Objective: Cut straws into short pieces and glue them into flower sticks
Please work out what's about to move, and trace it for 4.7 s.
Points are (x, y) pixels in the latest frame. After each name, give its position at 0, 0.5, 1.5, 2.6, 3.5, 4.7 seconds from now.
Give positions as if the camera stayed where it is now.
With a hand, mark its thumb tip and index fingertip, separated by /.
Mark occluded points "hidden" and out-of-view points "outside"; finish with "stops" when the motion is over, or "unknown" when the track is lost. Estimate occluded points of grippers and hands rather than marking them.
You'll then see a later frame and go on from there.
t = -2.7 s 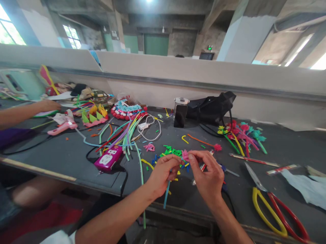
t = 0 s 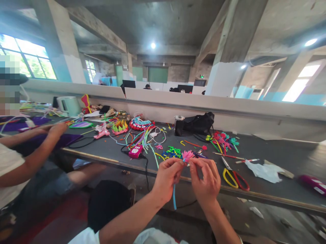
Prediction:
pink straw flower with blue stem: (182, 161) (177, 158) (149, 140) (172, 141) (175, 143) (173, 144)
left hand: (185, 163)/(184, 167) (177, 161)/(177, 164) (150, 136)/(152, 137) (170, 142)/(172, 143) (174, 145)/(176, 148) (173, 140)/(174, 141)
right hand: (192, 163)/(190, 162) (186, 161)/(185, 158) (162, 149)/(164, 150) (178, 142)/(177, 139) (180, 143)/(180, 142) (177, 145)/(176, 145)

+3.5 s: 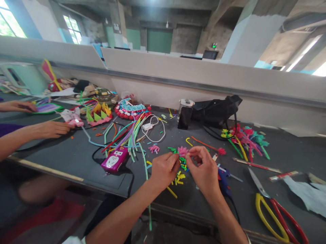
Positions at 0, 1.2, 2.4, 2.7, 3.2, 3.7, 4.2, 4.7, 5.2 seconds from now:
pink straw flower with blue stem: (180, 155) (177, 162) (189, 173) (202, 164) (180, 173) (179, 176) (178, 175) (191, 168) (206, 146)
left hand: (178, 159)/(180, 163) (177, 154)/(178, 157) (189, 166)/(193, 165) (188, 168)/(191, 166) (181, 160)/(182, 165) (180, 160)/(182, 161) (178, 158)/(180, 161) (176, 157)/(171, 166) (152, 141)/(151, 149)
right hand: (189, 156)/(190, 154) (184, 165)/(183, 161) (186, 177)/(184, 182) (198, 164)/(195, 168) (176, 177)/(176, 185) (177, 178)/(176, 187) (176, 179)/(176, 186) (191, 169)/(186, 173) (196, 159)/(195, 154)

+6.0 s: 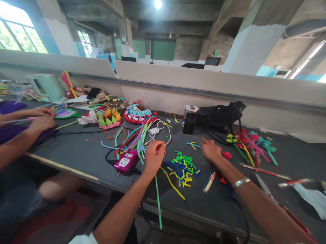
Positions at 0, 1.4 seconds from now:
right hand: (200, 148)/(201, 145) (215, 156)/(212, 153)

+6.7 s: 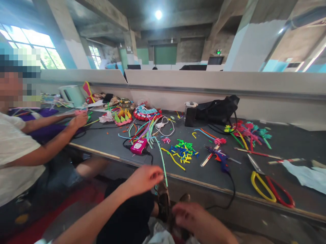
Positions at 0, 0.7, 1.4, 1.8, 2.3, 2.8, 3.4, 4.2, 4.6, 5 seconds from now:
bunch of short pink straw pieces: (166, 140) (167, 140) (170, 137) (171, 137) stops
left hand: (160, 176)/(162, 178) (164, 140)/(166, 141) (170, 133)/(172, 133) (172, 133)/(174, 131) (171, 133)/(176, 129) (172, 132)/(175, 131) (170, 137)/(174, 136) stops
right hand: (179, 207)/(173, 206) (169, 140)/(169, 140) (177, 134)/(176, 135) (177, 134)/(176, 135) (180, 133)/(178, 134) (182, 133)/(181, 133) (183, 137)/(178, 136) stops

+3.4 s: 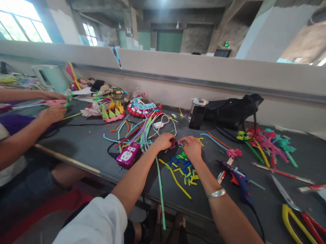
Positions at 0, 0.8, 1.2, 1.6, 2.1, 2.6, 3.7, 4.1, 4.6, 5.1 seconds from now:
bunch of short pink straw pieces: (174, 144) (175, 143) (175, 143) (174, 144) (175, 140) (176, 143) (182, 142) (183, 141) stops
left hand: (171, 143)/(176, 141) (171, 143)/(175, 144) (170, 143)/(174, 144) (171, 142)/(173, 143) (175, 139)/(177, 141) (169, 138)/(172, 139) (169, 132)/(174, 129) (169, 138)/(173, 137) (175, 140)/(182, 132) (171, 132)/(175, 132)
right hand: (188, 144)/(181, 142) (188, 146)/(181, 143) (188, 145)/(181, 141) (187, 145)/(179, 141) (180, 140)/(177, 136) (181, 142)/(178, 140) (170, 149)/(168, 148) (186, 140)/(182, 139) (193, 137)/(189, 134) (183, 146)/(178, 145)

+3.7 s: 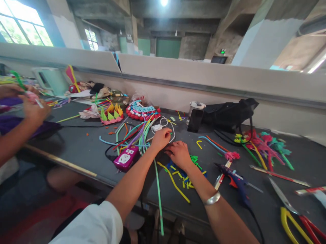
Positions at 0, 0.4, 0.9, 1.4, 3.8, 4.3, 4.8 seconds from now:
left hand: (168, 135)/(172, 132) (168, 141)/(172, 140) (174, 143)/(181, 134) (170, 135)/(174, 135) outside (136, 238)/(146, 235) (169, 169)/(171, 173)
right hand: (169, 152)/(166, 151) (185, 143)/(181, 142) (191, 140)/(188, 137) (181, 149)/(177, 148) unknown

